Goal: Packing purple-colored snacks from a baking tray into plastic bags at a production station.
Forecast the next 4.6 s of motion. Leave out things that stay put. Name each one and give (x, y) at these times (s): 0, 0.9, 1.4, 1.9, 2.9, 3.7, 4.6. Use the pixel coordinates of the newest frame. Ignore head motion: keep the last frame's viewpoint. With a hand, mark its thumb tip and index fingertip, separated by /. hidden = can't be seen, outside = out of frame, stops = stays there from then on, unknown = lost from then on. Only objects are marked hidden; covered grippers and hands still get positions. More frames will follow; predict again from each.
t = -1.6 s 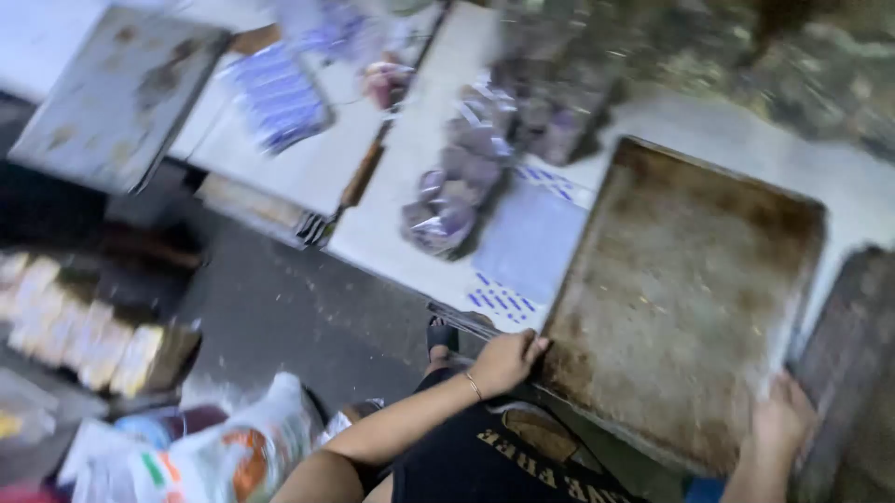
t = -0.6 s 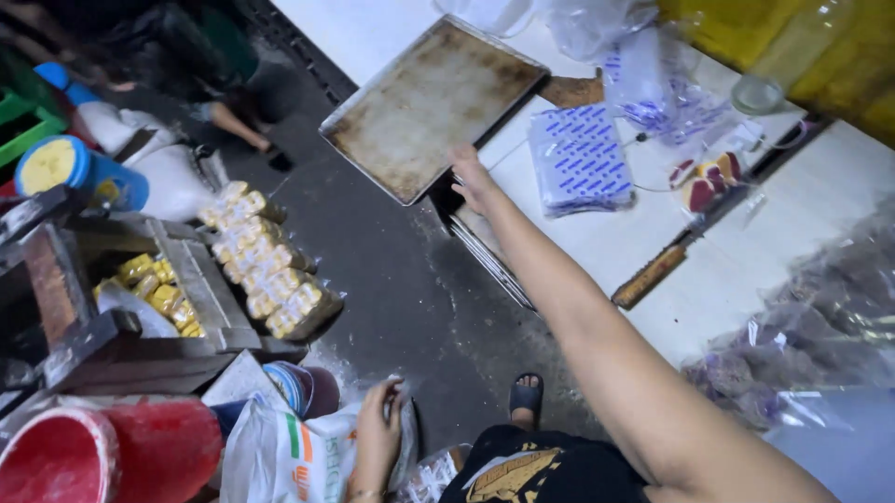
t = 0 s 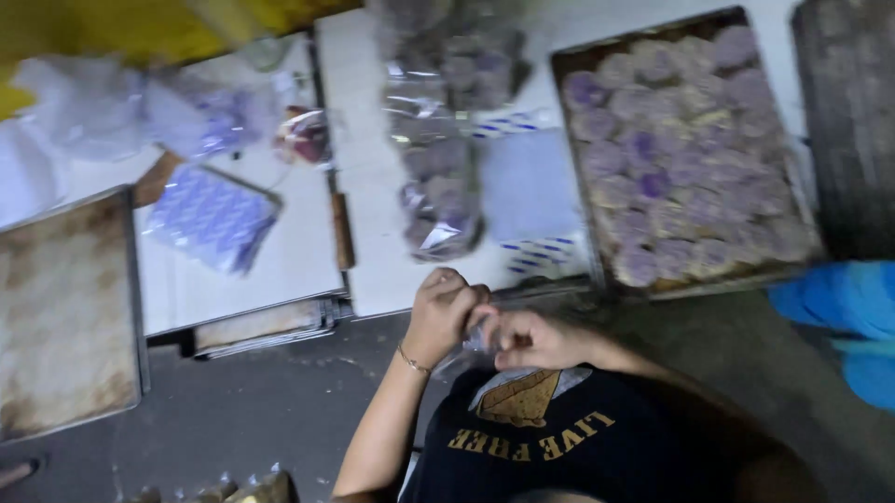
clear plastic bag: (468, 347) (592, 329) (580, 314) (622, 333) (607, 289) (648, 247) (545, 220)
stack of round purple snacks: (755, 243) (755, 243) (756, 231) (718, 245) (638, 264) (645, 259) hidden
left hand: (497, 306)/(483, 301) (551, 331)/(563, 324) (535, 310)/(546, 307) (596, 324)/(601, 322) (599, 283)/(619, 254) (627, 288)/(628, 225) (543, 229)/(544, 181)
right hand: (489, 360)/(494, 345) (700, 266)/(700, 243) (737, 268)/(757, 223) (707, 261)/(721, 223) (653, 288)/(630, 255) (623, 154)/(612, 131) (547, 226)/(537, 226)

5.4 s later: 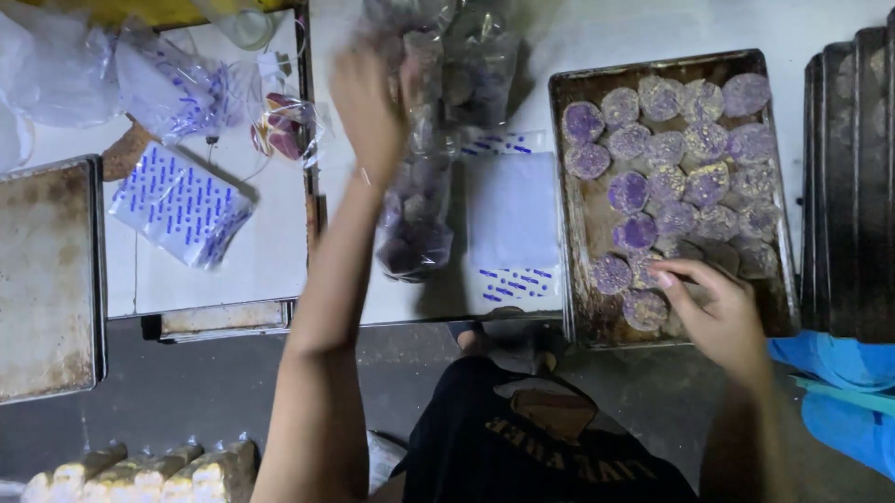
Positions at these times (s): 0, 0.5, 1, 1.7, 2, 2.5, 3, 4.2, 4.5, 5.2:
clear plastic bag: (512, 217) (520, 229) (597, 395) (545, 357) (548, 354) (564, 376) (566, 388) (578, 348) (611, 364) (608, 361)
stack of round purple snacks: hidden hidden (732, 265) (693, 225) (701, 200) (709, 235) (770, 259) (620, 317) (625, 324) (640, 345)
handful of round purple snacks: hidden hidden hidden hidden hidden hidden (645, 234) (645, 234) (645, 234) (673, 278)
left hand: (411, 61)/(382, 43) (521, 260)/(523, 245) (573, 379)/(580, 382) (525, 331)/(542, 331) (539, 325)/(562, 328) (549, 355)/(558, 351) (552, 363)/(562, 357) (621, 332)/(640, 295) (653, 371)/(669, 323) (622, 347)/(632, 294)
right hand: (663, 281)/(650, 268) (537, 246)/(538, 233) (633, 369)/(648, 379) (693, 266)/(709, 251) (673, 238)/(686, 212) (690, 244)/(704, 230) (758, 280)/(764, 250) (634, 342)/(611, 307) (628, 335)/(615, 315) (644, 287)/(660, 246)

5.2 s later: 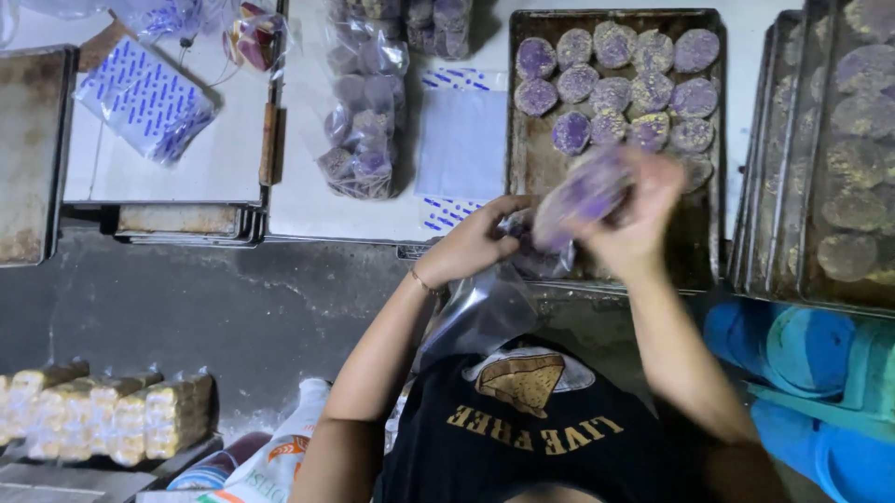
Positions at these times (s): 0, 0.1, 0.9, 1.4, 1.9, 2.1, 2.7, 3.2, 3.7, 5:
clear plastic bag: (510, 272) (498, 271) (348, 10) stops
clear plastic bag: hidden hidden (402, 121) (464, 266) (498, 278) (493, 281) (480, 259) (490, 255) (535, 265) (540, 209)
handful of round purple snacks: (580, 198) (526, 221) hidden hidden hidden hidden hidden hidden hidden hidden
stack of round purple snacks: hidden hidden hidden (685, 170) (685, 170) (679, 175) (643, 150) (611, 163) (587, 220) (533, 207)
left hand: (516, 250)/(536, 206) (503, 233)/(521, 187) (273, 153)/(277, 153) (454, 209)/(435, 228) (467, 257)/(478, 252) (456, 266)/(469, 261) (444, 249)/(457, 249) (460, 238)/(478, 241) (507, 260)/(532, 252) (502, 227)/(543, 186)
right hand: (559, 212)/(574, 169) (533, 241)/(526, 214) outside (518, 245)/(526, 255) (578, 223)/(590, 201) (663, 196)/(668, 170) (633, 171)/(652, 138) (594, 188)/(619, 149) (579, 238)/(605, 204) (591, 196)/(620, 150)

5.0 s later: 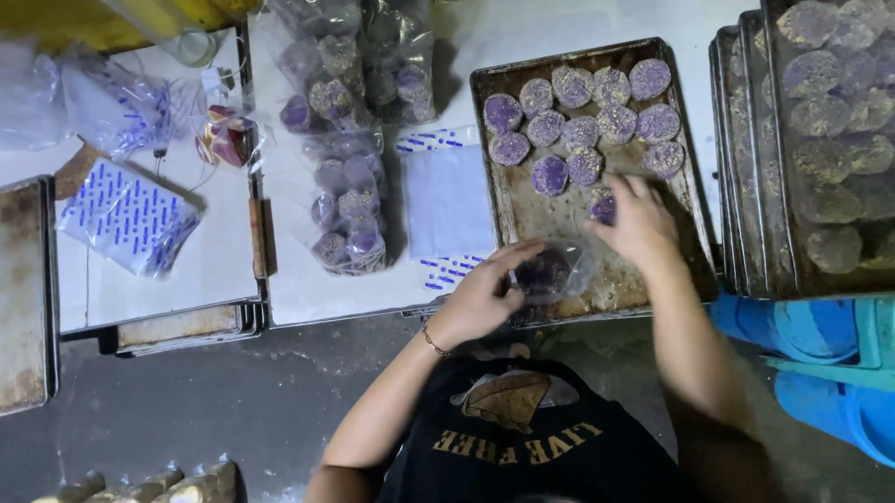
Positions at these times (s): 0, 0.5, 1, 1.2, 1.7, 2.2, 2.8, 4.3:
clear plastic bag: (548, 272) (556, 283) (553, 283) (559, 280) (544, 255) (510, 257) (336, 150) (325, 141)
clear plastic bag: hidden hidden hidden hidden hidden hidden (423, 206) (521, 297)
stack of round purple snacks: (543, 274) (551, 288) (554, 291) (560, 287) (542, 264) hidden hidden hidden
handful of round purple snacks: (603, 208) (612, 213) (612, 213) (601, 209) (608, 187) hidden hidden hidden
left hand: (515, 294)/(545, 246) (528, 295)/(549, 245) (518, 298)/(541, 247) (527, 293)/(552, 246) (520, 255)/(549, 218) (495, 238)/(516, 217) (319, 126)/(302, 126) (481, 278)/(493, 268)
right hand: (586, 230)/(604, 182) (578, 199)/(569, 158) (646, 234)/(628, 213) (585, 221)/(599, 172) (604, 192)/(617, 150) (532, 256)/(514, 242) (517, 211)/(526, 208) (631, 168)/(675, 146)

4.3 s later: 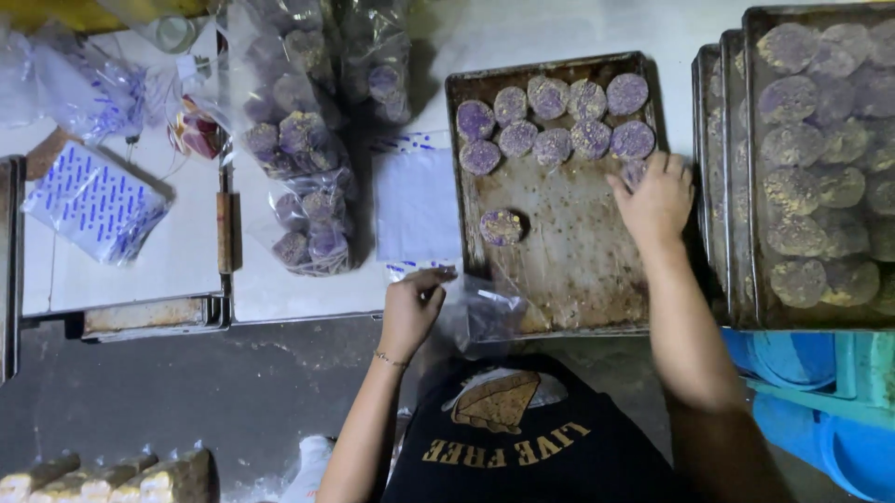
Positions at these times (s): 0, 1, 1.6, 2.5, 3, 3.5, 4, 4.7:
clear plastic bag: (478, 310) (438, 303) (463, 302) (505, 270) (492, 261) (479, 277) (478, 291) (324, 221)
stack of round purple snacks: (636, 175) (603, 153) (497, 271) (512, 255) (510, 249) (493, 269) hidden hidden
handful of round purple snacks: hidden (587, 113) (587, 113) (592, 133) (585, 160) (487, 233) hidden hidden
left hand: (441, 288)/(455, 279) (418, 269)/(443, 270) (483, 278)/(496, 237) (487, 256)/(509, 213) (483, 240)/(506, 205) (480, 235)/(498, 198) (463, 261)/(481, 212) (311, 253)/(323, 217)
right hand: (607, 183)/(652, 164) (599, 172)/(622, 129) (518, 285)/(485, 266) (590, 188)/(583, 124) (583, 182)/(595, 134) (520, 251)/(489, 231) (514, 261)/(519, 262) (386, 248)/(381, 251)

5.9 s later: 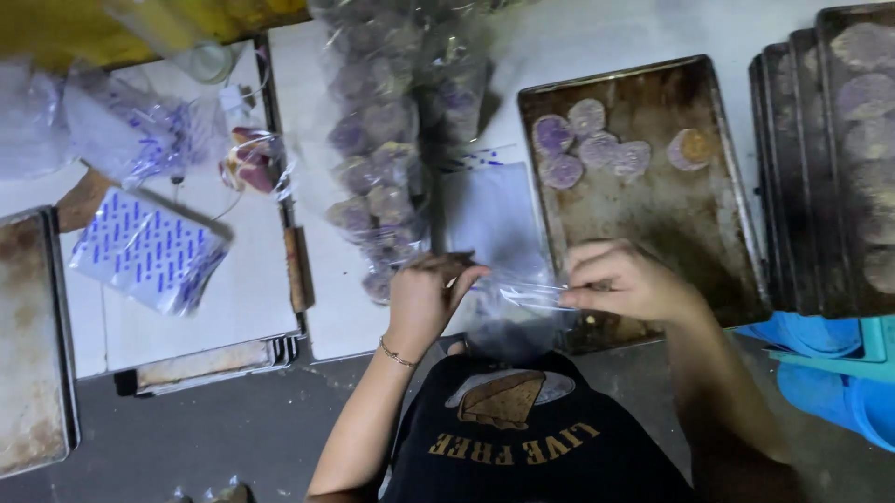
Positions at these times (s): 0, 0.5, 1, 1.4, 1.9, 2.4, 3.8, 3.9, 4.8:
clear plastic bag: (515, 307) (543, 284) (543, 300) (573, 303) (615, 300) (585, 260) (595, 228) (597, 230) (546, 2)
stack of round purple snacks: (631, 159) (627, 142) (617, 123) (610, 116) (705, 140) (592, 245) (596, 243) (593, 243) hidden
pair of round purple snacks: (558, 152) (558, 152) (558, 152) (558, 152) (558, 152) (558, 152) (596, 199) (595, 207) hidden
left hand: (485, 267)/(473, 278) (504, 297)/(517, 284) (515, 325)/(525, 308) (535, 317)/(544, 303) (569, 287)/(586, 260) (574, 252)/(581, 226) (578, 224)/(575, 183) (589, 227)/(585, 183) outside
right hand: (558, 300)/(576, 305) (627, 166)/(624, 117) (610, 142)/(621, 108) (593, 139)/(614, 103) (681, 168)/(720, 124) (621, 263)/(586, 248) (604, 229)/(595, 184) (606, 229)/(584, 192) (761, 211)/(756, 189)

